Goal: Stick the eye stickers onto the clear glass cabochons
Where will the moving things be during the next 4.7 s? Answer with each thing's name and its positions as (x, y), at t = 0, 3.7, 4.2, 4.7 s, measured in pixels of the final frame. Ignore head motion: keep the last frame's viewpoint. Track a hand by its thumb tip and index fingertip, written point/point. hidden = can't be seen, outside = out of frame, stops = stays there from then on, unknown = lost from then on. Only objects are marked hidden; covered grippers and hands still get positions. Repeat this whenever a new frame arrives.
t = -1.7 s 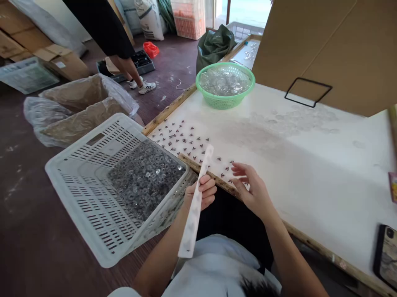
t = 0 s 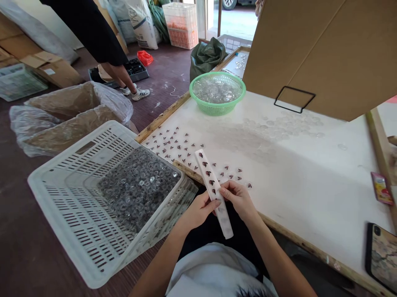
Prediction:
white sticker backing strip: (214, 194) (207, 179) (184, 181) (178, 179)
eye sticker: hidden (235, 208) (216, 191) (210, 194)
eye sticker: hidden (229, 200) (207, 188) (202, 189)
eye sticker: hidden (222, 192) (207, 189) (194, 185)
eye sticker: hidden (208, 178) (180, 178) (178, 177)
eye sticker: hidden (202, 170) (170, 175) (171, 174)
eye sticker: (208, 173) (196, 164) (160, 172) (163, 170)
eye sticker: (205, 164) (190, 157) (172, 162) (155, 167)
eye sticker: (201, 155) (184, 150) (150, 168) (148, 163)
left hand: (223, 201)/(225, 195) (220, 186)/(219, 177) (200, 184)/(200, 177) (188, 180)/(190, 176)

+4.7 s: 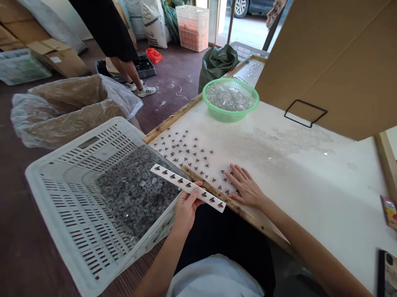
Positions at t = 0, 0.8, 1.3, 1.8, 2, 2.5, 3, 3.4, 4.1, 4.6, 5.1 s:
white sticker backing strip: (188, 187) (153, 192) (136, 194) (139, 193) (141, 192) (136, 197) (140, 194) (141, 193) (117, 201) (147, 187) (191, 182)
batch of cabochons with eye stickers: (195, 158) (176, 146) (178, 138) (164, 167) hidden hidden hidden hidden hidden hidden hidden
eye sticker: (220, 205) (188, 200) (176, 201) (176, 199) (176, 199) (171, 202) (172, 201) (174, 201) (163, 205) (193, 199) (220, 194)
eye sticker: (212, 200) (180, 197) (166, 199) (167, 198) (167, 197) (163, 201) (164, 199) (166, 198) (152, 204) (184, 186) (229, 190)
eye sticker: (204, 195) (172, 195) (157, 196) (158, 195) (159, 195) (154, 199) (156, 197) (157, 196) (141, 202) (174, 186) (219, 188)
eye sticker: (188, 185) (153, 190) (137, 192) (140, 191) (141, 190) (136, 194) (139, 192) (140, 191) (116, 199) (151, 185) (200, 183)
eye sticker: (181, 181) (144, 187) (126, 191) (130, 189) (131, 188) (126, 193) (130, 190) (131, 189) (102, 198) (139, 185) (190, 181)
eye sticker: (172, 177) (134, 185) (115, 189) (119, 187) (122, 186) (116, 192) (120, 188) (121, 187) (88, 197) (125, 185) (179, 179)
eye sticker: (165, 172) (124, 182) (103, 187) (108, 185) (112, 184) (106, 190) (111, 186) (112, 185) (72, 196) (109, 185) (169, 177)
eye sticker: (158, 168) (114, 180) (92, 185) (98, 183) (102, 182) (95, 188) (101, 184) (102, 183) (57, 195) (93, 185) (158, 175)
left hand: (198, 189)/(199, 184) (163, 191)/(167, 186) (148, 192)/(153, 187) (150, 191)/(154, 187) (150, 190)/(155, 186) (145, 194)/(151, 189) (148, 192)/(154, 188) (148, 191)/(155, 188) (129, 197)/(135, 193) (166, 184)/(168, 175) (220, 188)/(219, 183)
right hand: (227, 196)/(225, 173) (159, 165)/(156, 163) (167, 140)/(166, 130) (149, 165)/(145, 153) (180, 146)/(182, 134) (180, 154)/(178, 147) (165, 154)/(165, 146) (167, 132)/(173, 120) (144, 186)/(137, 184) (190, 190)/(188, 189) (239, 191)/(233, 191)

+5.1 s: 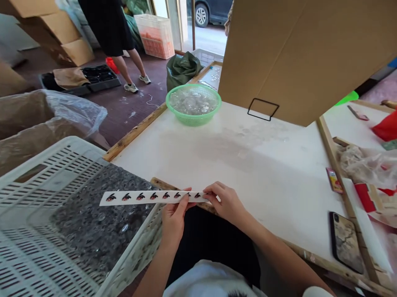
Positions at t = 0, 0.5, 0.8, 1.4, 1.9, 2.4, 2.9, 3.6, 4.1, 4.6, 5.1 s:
white sticker backing strip: (155, 197) (168, 189) (169, 185) (164, 185) (161, 193) (163, 192) (164, 192) (165, 199) (166, 191) (167, 189) (174, 194)
handful of clear glass cabochons: (242, 139) (242, 139) (241, 148) (231, 168) (227, 181) (224, 182) (227, 184) (235, 177) stops
eye sticker: (189, 202) (214, 192) (212, 190) (207, 187) (207, 195) (208, 195) (207, 194) (217, 198) (259, 178) (255, 179) (257, 181)
eye sticker: (197, 196) (205, 190) (205, 188) (199, 186) (198, 194) (199, 193) (198, 193) (208, 197) (206, 192) (207, 191) (211, 197)
eye sticker: (187, 196) (188, 192) (188, 190) (189, 187) (189, 190) (188, 194) (188, 194) (192, 193) (195, 193) (199, 195) (202, 197)
eye sticker: (177, 196) (185, 189) (186, 187) (180, 186) (178, 193) (179, 192) (179, 192) (188, 198) (186, 192) (187, 191) (192, 195)
eye sticker: (166, 196) (176, 188) (176, 185) (170, 185) (168, 193) (169, 192) (169, 192) (178, 198) (176, 191) (178, 190) (182, 194)
eye sticker: (154, 196) (166, 188) (166, 184) (161, 183) (157, 192) (158, 191) (159, 190) (166, 198) (166, 190) (168, 188) (172, 193)
eye sticker: (141, 196) (155, 187) (156, 183) (151, 181) (146, 191) (148, 189) (149, 189) (154, 198) (156, 189) (158, 187) (162, 191)
eye sticker: (127, 197) (144, 186) (146, 181) (141, 180) (135, 190) (137, 188) (139, 188) (140, 198) (146, 188) (148, 186) (151, 190)
eye sticker: (111, 198) (133, 185) (135, 179) (130, 178) (124, 188) (127, 187) (129, 186) (125, 198) (135, 186) (139, 184) (140, 188)
left hand: (187, 196)/(188, 190) (196, 190)/(196, 187) (195, 188)/(195, 184) (189, 186)/(190, 183) (188, 194)/(188, 190) (188, 194)/(190, 190) (189, 193)/(190, 190) (199, 199)/(199, 194) (197, 192)/(196, 188) (197, 191)/(196, 188) (202, 198)/(203, 193)
right hand: (207, 195)/(202, 196) (242, 164)/(244, 151) (234, 154)/(233, 141) (220, 168)/(217, 152) (219, 170)/(215, 157) (227, 180)/(222, 176) (237, 180)/(235, 177) (219, 199)/(217, 198) (260, 177)/(262, 180) (256, 180)/(259, 183) (257, 184)/(254, 185)

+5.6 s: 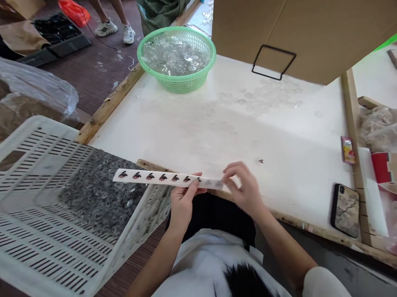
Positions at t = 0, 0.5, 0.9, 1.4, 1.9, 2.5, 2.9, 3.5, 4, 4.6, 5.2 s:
white sticker backing strip: (167, 179) (156, 180) (156, 178) (165, 180) (170, 179) (163, 176) (172, 181) (165, 179) (162, 179) (159, 182) (175, 186)
eye sticker: (222, 179) (241, 168) (239, 168) (257, 171) stops
eye sticker: (198, 180) (190, 180) (189, 178) (200, 182) (234, 168) (230, 174) (247, 173) (246, 178) (255, 181) stops
eye sticker: (187, 179) (179, 179) (178, 178) (189, 182) (191, 181) (184, 176) (190, 182) (188, 181) (188, 182) (186, 185) (197, 190)
eye sticker: (176, 178) (166, 178) (165, 178) (178, 180) (180, 179) (173, 176) (180, 179) (177, 178) (175, 180) (172, 182) (189, 187)
eye sticker: (163, 177) (154, 178) (153, 177) (165, 179) (168, 178) (162, 174) (168, 178) (164, 178) (163, 179) (160, 182) (177, 186)
eye sticker: (150, 176) (140, 178) (139, 177) (150, 178) (155, 177) (149, 174) (156, 177) (151, 177) (151, 177) (147, 181) (164, 185)
eye sticker: (136, 175) (126, 178) (125, 176) (135, 177) (141, 177) (135, 172) (141, 175) (136, 176) (137, 176) (133, 179) (149, 183)
eye sticker: (123, 174) (110, 178) (110, 176) (117, 176) (126, 175) (120, 171) (126, 174) (121, 174) (123, 175) (119, 179) (133, 182)
left hand: (197, 182)/(199, 175) (189, 181)/(191, 175) (189, 180)/(191, 175) (196, 185)/(196, 172) (186, 183)/(193, 175) (180, 178)/(187, 173) (187, 184)/(190, 171) (183, 182)/(187, 170) (182, 182)/(187, 173) (180, 183)/(185, 174) (194, 191)/(194, 176)
right hand: (230, 175)/(229, 178) (242, 168)/(245, 170) (243, 168)/(245, 168) (211, 181)/(206, 179) (234, 171)/(235, 174) (231, 173)/(233, 176) (249, 175)/(245, 175) (249, 180)/(248, 181) (267, 184)/(267, 183) (246, 238)/(249, 247) (202, 188)/(197, 188)

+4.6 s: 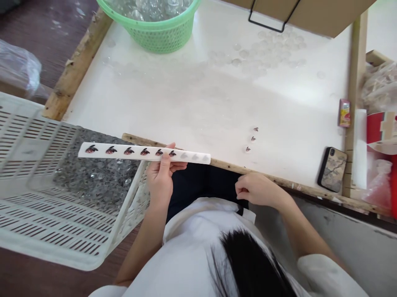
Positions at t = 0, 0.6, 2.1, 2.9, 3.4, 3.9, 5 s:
white sticker backing strip: (144, 153) (162, 157) (165, 158) (185, 162) (182, 160) (183, 162) (190, 161)
eye sticker: (172, 153) (187, 157) (227, 138) (234, 138) stops
eye sticker: (159, 153) (178, 157) (174, 157) (196, 157) (211, 139) (229, 144) (229, 144)
eye sticker: (145, 153) (165, 156) (162, 156) (180, 158) (178, 157) (180, 159) (236, 121)
eye sticker: (128, 152) (150, 155) (148, 155) (169, 156) (166, 154) (169, 156) (178, 154)
eye sticker: (111, 150) (132, 154) (134, 153) (156, 154) (155, 151) (158, 153) (168, 150)
eye sticker: (91, 149) (111, 154) (118, 152) (143, 152) (142, 148) (145, 150) (156, 146)
left hand: (167, 153)/(173, 145) (183, 160)/(182, 145) (168, 157)/(175, 154) (175, 160)/(182, 156) (173, 158)/(179, 155) (175, 160)/(172, 146) (174, 156)/(182, 153)
right hand: (237, 199)/(240, 206) (192, 157)/(187, 156) (230, 139)/(231, 134) (200, 155)/(198, 159) (212, 139)/(214, 141) (230, 141)/(229, 141) (237, 121)/(240, 123)

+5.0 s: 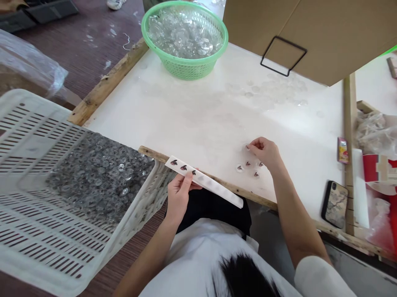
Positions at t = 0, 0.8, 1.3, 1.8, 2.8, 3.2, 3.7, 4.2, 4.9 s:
white sticker backing strip: (204, 181) (204, 182) (210, 182) (210, 183) (198, 178) (211, 191) (211, 192) (214, 191) (207, 190)
eye sticker: (247, 147) (254, 158) stops
eye sticker: (194, 172) (204, 178) (261, 135) (260, 138) hidden hidden hidden hidden hidden
eye sticker: (184, 167) (194, 175) (192, 168) (195, 170) (196, 176) (246, 142) (237, 148) (239, 151) (245, 158)
eye sticker: (174, 163) (185, 167) (182, 163) (183, 164) (187, 171) (184, 173) (185, 174) (188, 172) (204, 180)
left hand: (191, 174)/(196, 172) (199, 180)/(197, 167) (192, 173)/(198, 173) (194, 175)/(198, 176) (189, 175)/(194, 169) (187, 176)/(192, 171) (187, 178)/(192, 172) (190, 175)/(194, 167) (204, 187)/(202, 179)
right hand: (248, 146)/(251, 148) (212, 177)/(211, 172) (258, 139)/(260, 140) (261, 137)/(263, 138) (202, 180)/(198, 181) (245, 144)/(247, 145) (239, 147)/(240, 148) (240, 158)/(236, 157) (212, 173)/(210, 176)

